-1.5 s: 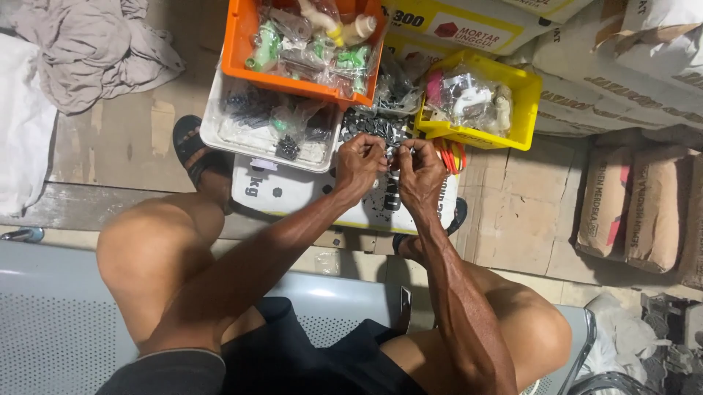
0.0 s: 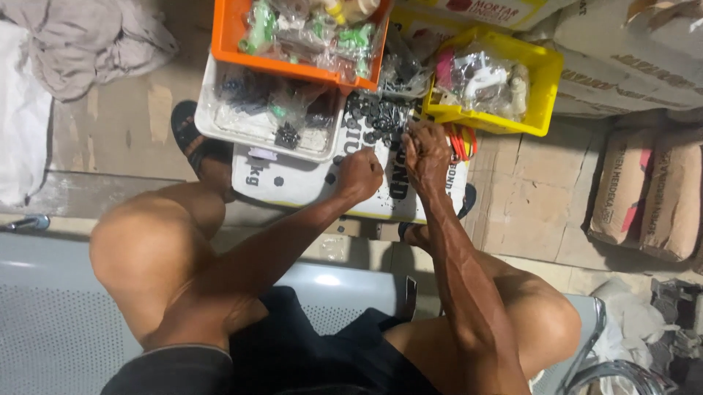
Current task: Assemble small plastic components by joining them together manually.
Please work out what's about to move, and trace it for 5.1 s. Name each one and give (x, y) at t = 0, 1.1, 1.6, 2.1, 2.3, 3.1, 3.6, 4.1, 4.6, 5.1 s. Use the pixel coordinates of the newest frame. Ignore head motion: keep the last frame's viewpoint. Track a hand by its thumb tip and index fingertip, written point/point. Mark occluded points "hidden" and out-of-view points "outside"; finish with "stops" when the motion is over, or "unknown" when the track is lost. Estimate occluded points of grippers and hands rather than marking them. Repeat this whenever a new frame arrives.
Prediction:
small metal screw with black washer: hidden (409, 142) (421, 129) (420, 169) (439, 183) hidden hidden hidden hidden hidden
small metal screw with black washer: hidden hidden hidden hidden hidden hidden (416, 160) (411, 149) (410, 141) (417, 162)
left hand: (376, 164)/(376, 166) (392, 143)/(400, 148) (418, 133)/(416, 120) (413, 158)/(413, 163) (379, 152)/(380, 155) (386, 163)/(389, 162) (396, 158)/(409, 141) (390, 145)/(394, 149) (401, 138)/(398, 130) (366, 146)/(366, 150)
right hand: (406, 135)/(407, 132) (420, 147)/(416, 142) (429, 137)/(432, 132) (418, 178)/(425, 169) (426, 187)/(435, 182) (409, 155)/(412, 148) (420, 162)/(418, 159) (420, 152)/(417, 145) (415, 146)/(417, 140) (414, 170)/(418, 162)

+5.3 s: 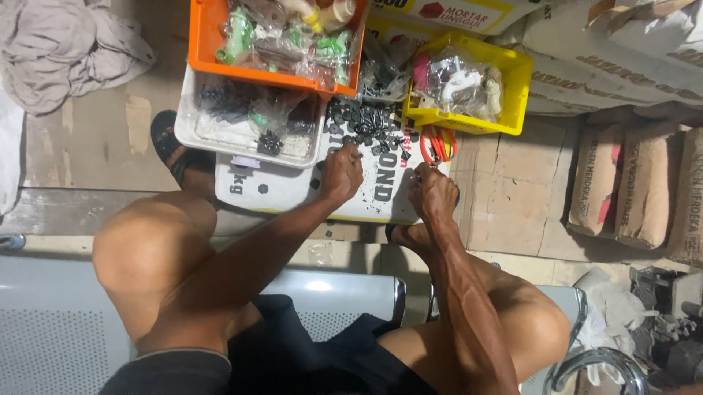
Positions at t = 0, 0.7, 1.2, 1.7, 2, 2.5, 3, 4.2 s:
left hand: (354, 160)/(356, 162) (369, 164)/(370, 160) (373, 147)/(377, 146) (385, 155)/(391, 153) (382, 159)/(389, 163) (383, 148)/(386, 151) (357, 153)/(358, 153) (378, 149)/(381, 146)
right hand: (415, 187)/(418, 175) (409, 155)/(411, 151) (399, 149)/(395, 137) (407, 160)/(409, 155) (389, 164)/(392, 163) (394, 163)/(400, 163) (413, 177)/(414, 175) (391, 150)/(391, 150)

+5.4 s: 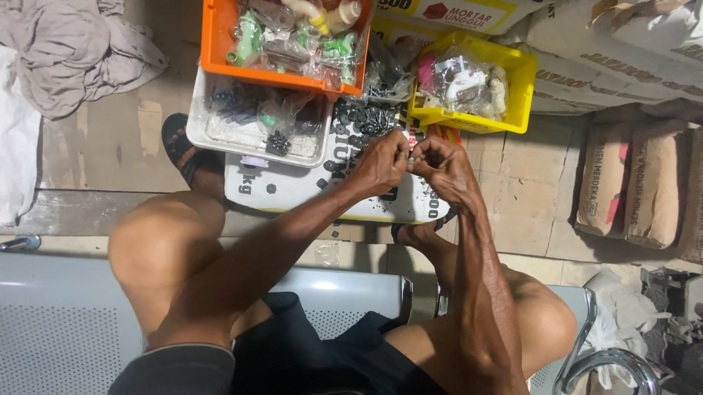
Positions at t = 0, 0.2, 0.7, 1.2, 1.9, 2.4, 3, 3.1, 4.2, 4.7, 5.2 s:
small metal screw with black washer: hidden hidden hidden hidden hidden (389, 140) (393, 158) (395, 153) hidden hidden hidden
left hand: (403, 151)/(404, 149) (403, 151)/(405, 150) (359, 145)/(362, 149) (357, 156)/(359, 155) (370, 137)/(369, 133) (382, 142)/(383, 138) (385, 157)/(386, 162) (387, 151)/(388, 155) (363, 151)/(364, 152) (364, 154)/(365, 155) (386, 145)/(386, 143)
right hand: (408, 167)/(413, 159) (412, 177)/(416, 171) (418, 175)/(417, 170) (391, 152)/(394, 148) (391, 155)/(395, 152) (393, 145)/(394, 132) (397, 160)/(394, 154) (399, 155)/(397, 149) (409, 158)/(409, 155) (384, 126)/(384, 126) (387, 133)/(387, 135)

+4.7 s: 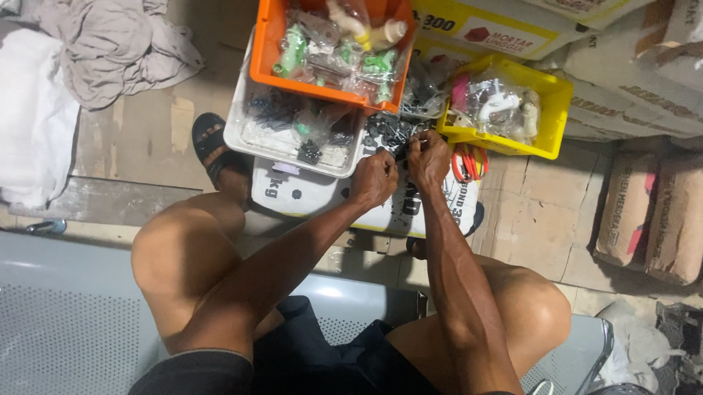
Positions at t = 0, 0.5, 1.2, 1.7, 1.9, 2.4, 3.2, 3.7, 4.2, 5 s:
small metal screw with black washer: hidden (419, 152) (427, 151) (415, 158) (413, 157) (422, 151) (421, 163) (434, 169) hidden hidden
left hand: (392, 167)/(393, 168) (416, 160)/(416, 158) (413, 143)/(415, 147) (412, 150)/(411, 155) (410, 152)/(408, 157) (414, 144)/(412, 151) (417, 155)/(419, 152) (383, 156)/(385, 156) (387, 163)/(392, 163) (408, 151)/(415, 150)
right hand: (413, 140)/(413, 140) (419, 149)/(418, 151) (427, 149)/(433, 148) (420, 156)/(422, 155) (420, 159)/(420, 158) (425, 155)/(429, 147) (416, 167)/(425, 162) (429, 174)/(438, 170) (405, 147)/(409, 139) (431, 156)/(432, 150)

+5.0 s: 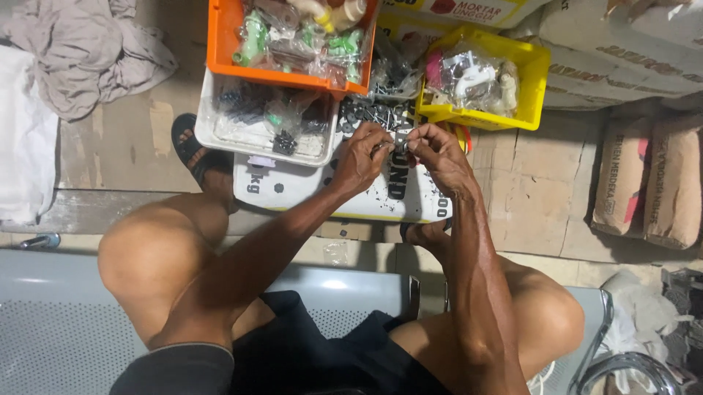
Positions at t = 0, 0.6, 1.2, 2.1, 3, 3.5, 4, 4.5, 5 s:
small metal screw with black washer: (404, 144) (402, 142) (396, 166) hidden hidden hidden hidden hidden hidden
small metal screw with black washer: hidden hidden hidden hidden (403, 139) (397, 140) (392, 143) (393, 157) hidden
left hand: (386, 141)/(393, 139) (397, 141)/(400, 141) (388, 149)/(385, 160) (373, 151)/(371, 155) (384, 138)/(390, 144) (388, 136)/(389, 141) (379, 136)/(385, 138) (383, 144)/(384, 146) (369, 147)/(373, 152)
right hand: (409, 144)/(410, 138) (408, 146)/(408, 143) (395, 170)/(398, 163) (398, 140)/(396, 130) (411, 146)/(407, 136) (403, 148)/(398, 143) (396, 143)/(397, 140) (389, 160)/(393, 156) (394, 143)/(394, 137)

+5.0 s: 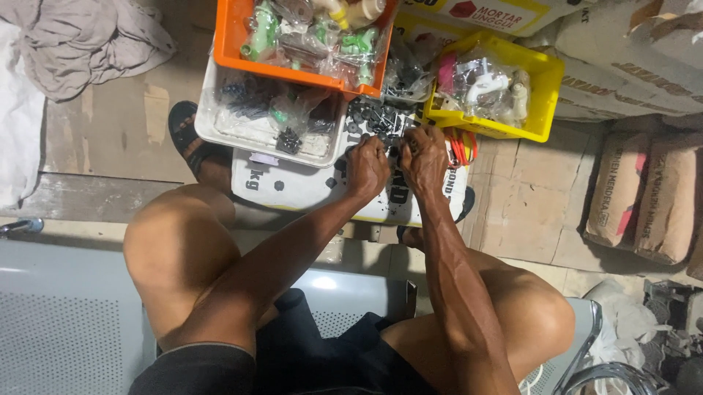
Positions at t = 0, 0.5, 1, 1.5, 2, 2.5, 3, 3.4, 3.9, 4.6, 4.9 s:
small metal screw with black washer: hidden (404, 142) (413, 145) (407, 146) (402, 156) (423, 155) hidden hidden hidden hidden hidden
left hand: (379, 147)/(382, 152) (382, 148)/(391, 136) (393, 146)/(401, 149) (395, 150)/(400, 148) (396, 147)/(395, 150) (377, 148)/(380, 150) (384, 152)/(386, 156) (391, 135)/(395, 113) (394, 140)/(399, 145) (405, 140)/(413, 134) (384, 145)/(387, 138)
right hand: (404, 144)/(405, 138) (408, 143)/(409, 138) (417, 149)/(418, 140) (405, 154)/(408, 149) (396, 164)/(401, 158) (426, 160)/(423, 154) (403, 132)/(404, 124) (410, 138)/(409, 133) (420, 146)/(416, 139) (402, 151)/(413, 141) (421, 149)/(426, 145)

